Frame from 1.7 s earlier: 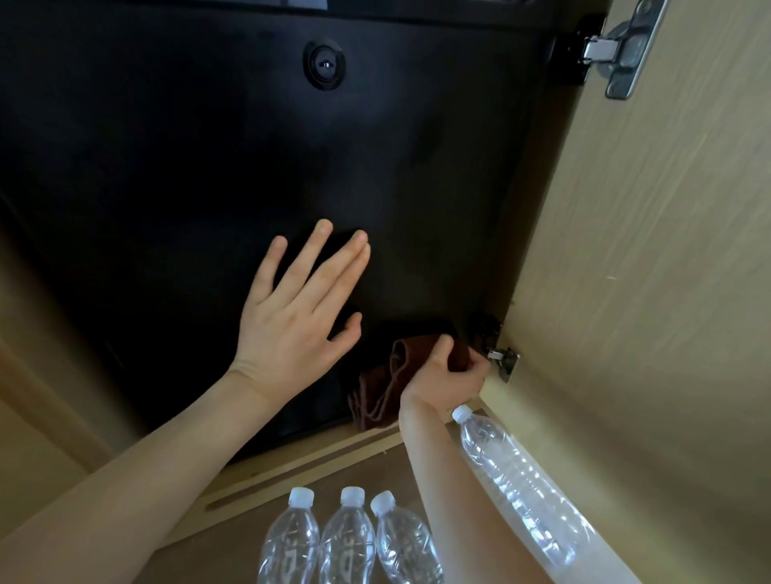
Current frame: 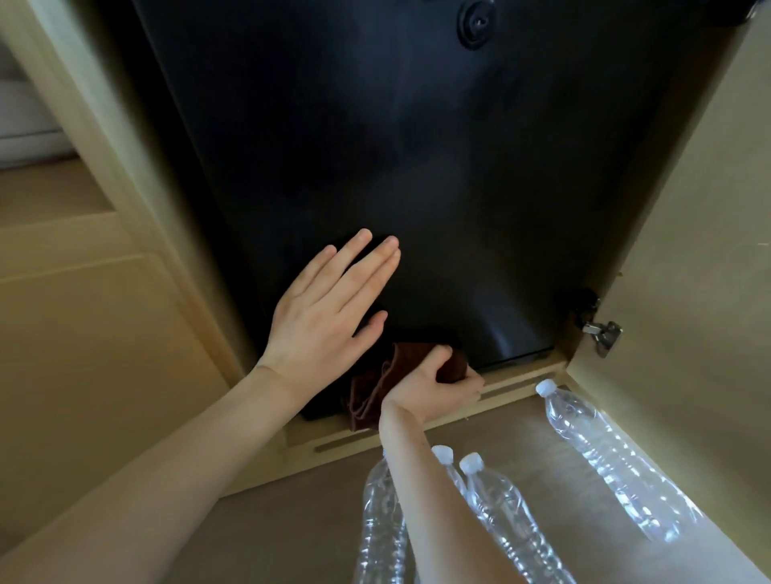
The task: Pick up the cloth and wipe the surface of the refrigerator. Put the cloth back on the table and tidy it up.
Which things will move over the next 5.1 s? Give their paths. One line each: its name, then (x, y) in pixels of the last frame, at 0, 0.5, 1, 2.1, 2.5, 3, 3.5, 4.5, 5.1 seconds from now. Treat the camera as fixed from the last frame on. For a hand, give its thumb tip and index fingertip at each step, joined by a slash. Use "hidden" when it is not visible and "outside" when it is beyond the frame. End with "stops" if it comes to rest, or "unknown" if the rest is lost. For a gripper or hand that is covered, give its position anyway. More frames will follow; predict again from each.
dark brown cloth: hidden hidden (411, 367) (418, 519) hidden hidden hidden hidden hidden
left hand: (376, 295)/(384, 237) (350, 310)/(361, 251) (344, 315)/(356, 255) (307, 563)/(304, 527) unknown

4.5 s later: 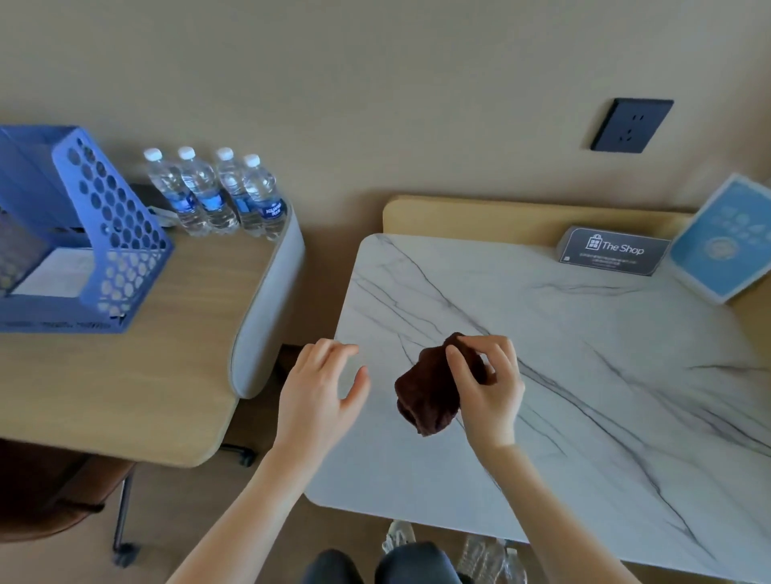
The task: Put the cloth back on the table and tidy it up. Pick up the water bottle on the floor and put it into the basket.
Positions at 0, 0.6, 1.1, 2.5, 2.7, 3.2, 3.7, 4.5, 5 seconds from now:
dark brown cloth: (436, 384) (399, 367) (404, 370) (397, 372) (395, 367) (402, 345) (406, 268) (405, 261) (405, 261)
left hand: (361, 365)/(354, 355) (360, 352)/(356, 341) (350, 371)/(353, 348) (340, 353)/(343, 336) (339, 354)/(342, 338) (345, 337)/(345, 327) (354, 293)/(351, 286) (365, 351)/(361, 335) (358, 471)/(355, 447)
right hand: (452, 350)/(455, 346) (397, 342)/(411, 326) (403, 355)/(430, 345) (425, 341)/(441, 334) (371, 359)/(385, 330) (375, 348)/(378, 324) (386, 267)/(387, 251) (409, 360)/(417, 346) (422, 482)/(436, 455)

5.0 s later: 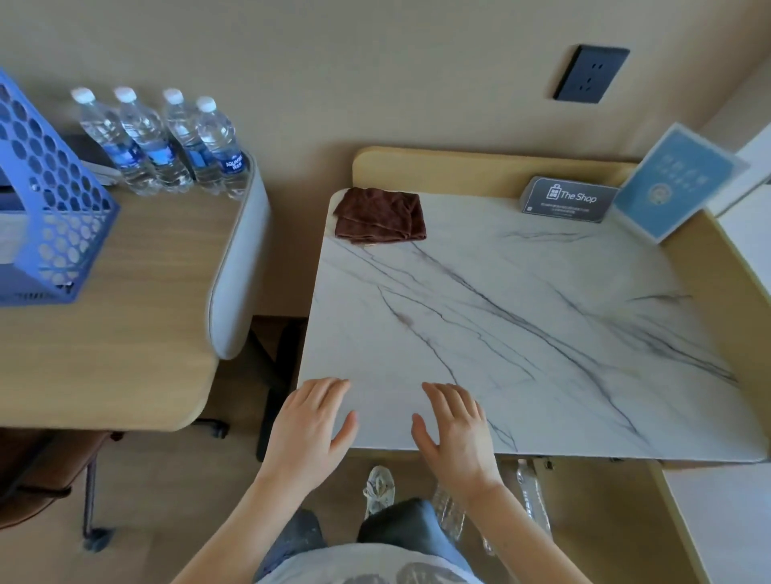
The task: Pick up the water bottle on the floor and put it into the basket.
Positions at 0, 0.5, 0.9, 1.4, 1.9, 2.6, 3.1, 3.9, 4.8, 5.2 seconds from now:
clear empty plastic bottle: hidden hidden (443, 500) (443, 500) (443, 500) (443, 500) (441, 495) (445, 507) outside outside
clear empty plastic bottle: hidden hidden (461, 509) (461, 509) (461, 509) (461, 509) (458, 505) (483, 520) outside outside
left hand: (358, 411)/(350, 391) outside outside outside outside (435, 505)/(433, 494) (446, 500)/(435, 483) (449, 521)/(435, 508) outside outside
right hand: (418, 415)/(426, 392) outside outside outside outside (464, 521)/(470, 511) (452, 511)/(468, 498) (476, 539)/(484, 531) outside outside

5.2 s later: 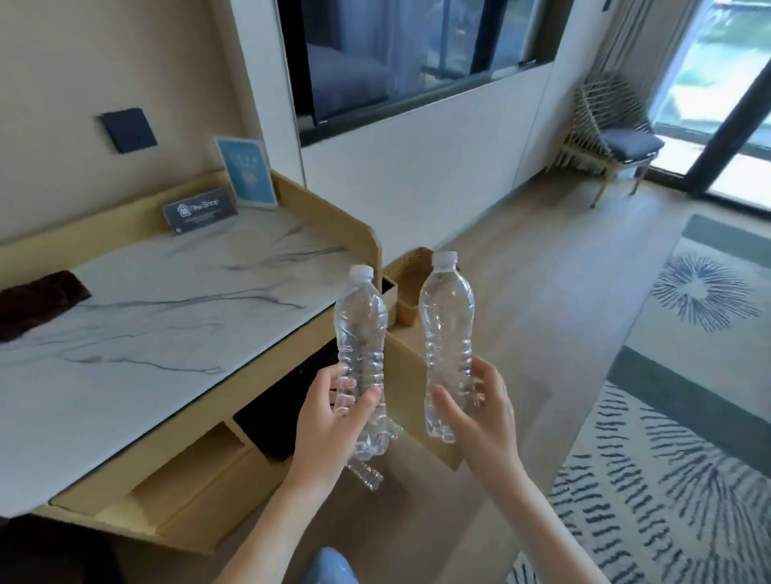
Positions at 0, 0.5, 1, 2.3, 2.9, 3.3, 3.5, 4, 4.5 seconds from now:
clear empty plastic bottle: (363, 361) (648, 379) (653, 300) (690, 166) (568, 153) (508, 150) (488, 157) (439, 189) (419, 241)
clear empty plastic bottle: (447, 346) (765, 443) (767, 331) (744, 153) (596, 125) (527, 116) (505, 120) (463, 151) (432, 214)
left hand: (381, 388)/(359, 371) (688, 422)/(642, 376) (683, 309)/(650, 293) (726, 154)/(704, 156) (600, 132)/(580, 141) (537, 123)/(520, 135) (515, 128)/(500, 142) (462, 160)/(446, 177) (430, 220)/(420, 229)
right hand: (431, 391)/(454, 361) (718, 468)/outside (735, 345)/(769, 348) (738, 165)/(747, 160) (603, 136)/(601, 130) (535, 126)/(533, 115) (515, 131)/(513, 118) (471, 161)/(469, 152) (438, 219)/(436, 217)

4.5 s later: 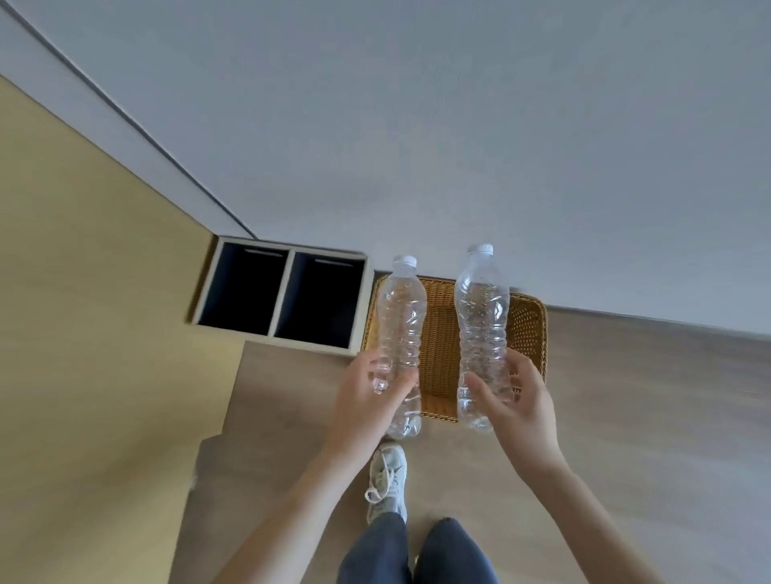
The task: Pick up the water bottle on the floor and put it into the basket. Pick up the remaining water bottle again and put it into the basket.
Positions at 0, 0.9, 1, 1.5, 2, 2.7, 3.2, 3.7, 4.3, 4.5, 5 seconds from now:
clear empty plastic bottle: (401, 346) (410, 334) (409, 336) (409, 339) (415, 335) stops
clear empty plastic bottle: (481, 337) (433, 339) (432, 341) (429, 344) (442, 348) stops
left hand: (418, 368)/(390, 346) (417, 344)/(403, 335) (415, 346)/(401, 338) (416, 352)/(401, 344) (418, 354)/(401, 338) (475, 405)/(455, 383) unknown
right hand: (466, 378)/(489, 351) (427, 353)/(441, 341) (425, 353)/(440, 343) (420, 357)/(436, 345) (430, 355)/(445, 342) (606, 405)/(602, 383) unknown

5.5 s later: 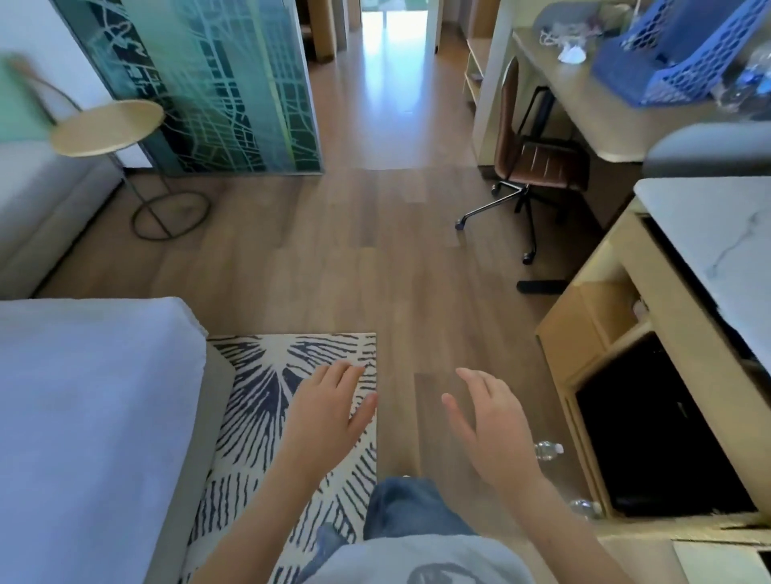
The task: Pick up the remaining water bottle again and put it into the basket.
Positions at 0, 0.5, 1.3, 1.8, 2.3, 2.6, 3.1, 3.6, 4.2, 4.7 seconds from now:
clear empty plastic bottle: (542, 452) (542, 452) (542, 452) (542, 452) (542, 452) (542, 452) (542, 452) (535, 448) (537, 439) (579, 387)
clear empty plastic bottle: (582, 509) (582, 509) (582, 509) (582, 509) (582, 509) (582, 509) (582, 509) (555, 491) (555, 487) (610, 438)
left hand: (372, 391)/(360, 381) (464, 259)/(456, 262) (558, 325)/(568, 319) (584, 386)/(585, 385) (538, 449)/(543, 446) (533, 453)/(540, 450) (528, 458)/(545, 448) (527, 457)/(539, 446) (526, 447)/(526, 435) (565, 404)/(562, 390)
right hand: (447, 395)/(459, 375) (519, 297)/(537, 293) (578, 380)/(599, 398) (584, 437)/(599, 449) (542, 479)/(551, 488) (539, 487)/(550, 494) (541, 495)/(557, 506) (530, 483)/(554, 506) (527, 477)/(543, 499) (565, 430)/(592, 456)

